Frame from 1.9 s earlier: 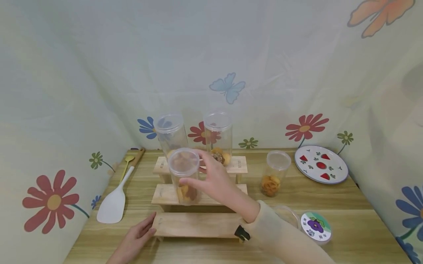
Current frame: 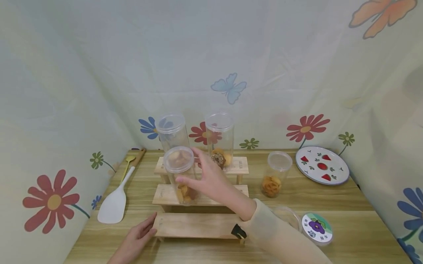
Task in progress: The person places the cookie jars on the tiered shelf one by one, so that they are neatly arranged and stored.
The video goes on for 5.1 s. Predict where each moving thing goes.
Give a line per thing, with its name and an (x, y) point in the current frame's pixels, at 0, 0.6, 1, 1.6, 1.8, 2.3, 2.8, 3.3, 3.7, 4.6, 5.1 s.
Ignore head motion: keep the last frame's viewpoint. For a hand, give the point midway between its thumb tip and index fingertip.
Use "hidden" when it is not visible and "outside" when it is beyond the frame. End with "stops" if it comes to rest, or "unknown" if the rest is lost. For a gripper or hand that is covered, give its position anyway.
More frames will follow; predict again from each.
right hand: (180, 161) (186, 161) (199, 161) (230, 157) (239, 158) (256, 163) (273, 162) (278, 160) (275, 161) stops

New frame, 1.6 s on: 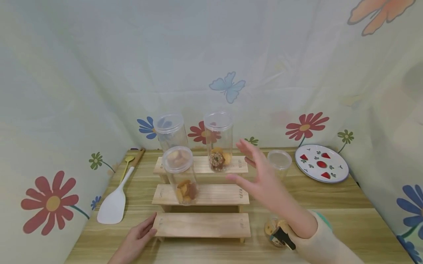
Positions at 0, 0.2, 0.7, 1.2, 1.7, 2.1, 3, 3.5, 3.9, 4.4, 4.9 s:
tall clear jar of orange cookies: (278, 167) (278, 167) (278, 167) (278, 167) (278, 167) (278, 167) (280, 173) (279, 173) (281, 173) (286, 171) (294, 167)
right hand: (229, 156) (238, 157) (255, 162) (272, 161) (278, 158) (275, 159) (274, 161) (273, 161) (274, 161) (273, 160) (277, 160)

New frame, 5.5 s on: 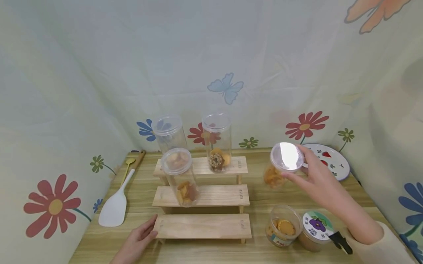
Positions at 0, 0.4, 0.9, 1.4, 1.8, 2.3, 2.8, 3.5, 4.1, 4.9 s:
tall clear jar of orange cookies: (281, 165) (278, 165) (271, 170) (256, 174) (244, 176) (232, 175) (226, 174) (223, 176) stops
right hand: (280, 158) (279, 157) (272, 162) (257, 165) (244, 165) (231, 164) (224, 161) (219, 162) (219, 160) (225, 158)

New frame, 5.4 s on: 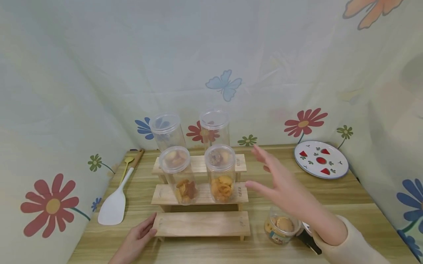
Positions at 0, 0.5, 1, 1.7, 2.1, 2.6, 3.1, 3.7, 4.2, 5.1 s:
short clear jar of round cookies: (282, 224) (282, 224) (282, 224) (282, 224) (282, 224) (283, 222) (284, 223) (283, 218) (285, 215) (273, 216)
right hand: (245, 161) (272, 171) (281, 189) (279, 208) (276, 214) (277, 217) (276, 216) (277, 211) (279, 208) (268, 212)

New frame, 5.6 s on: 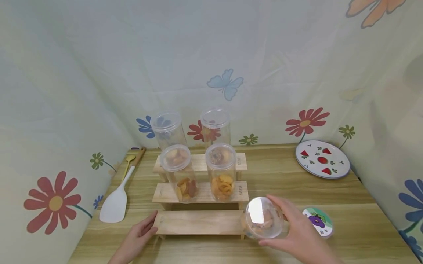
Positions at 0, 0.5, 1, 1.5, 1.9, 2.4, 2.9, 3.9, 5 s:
short clear jar of round cookies: (262, 219) (246, 226) (224, 229) (199, 235) (186, 231) (181, 225) (182, 223) (181, 220) (179, 218)
right hand: (256, 215) (240, 223) (220, 225) (197, 231) (183, 228) (179, 222) (179, 221) (178, 215) (176, 215)

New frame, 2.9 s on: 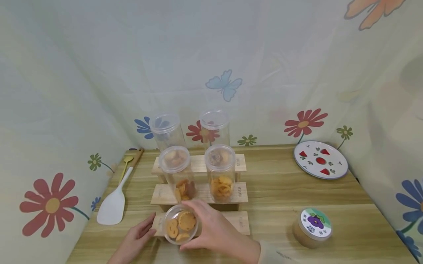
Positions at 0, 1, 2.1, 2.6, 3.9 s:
right hand: (178, 222) (177, 217) (175, 216) (176, 215) (229, 207)

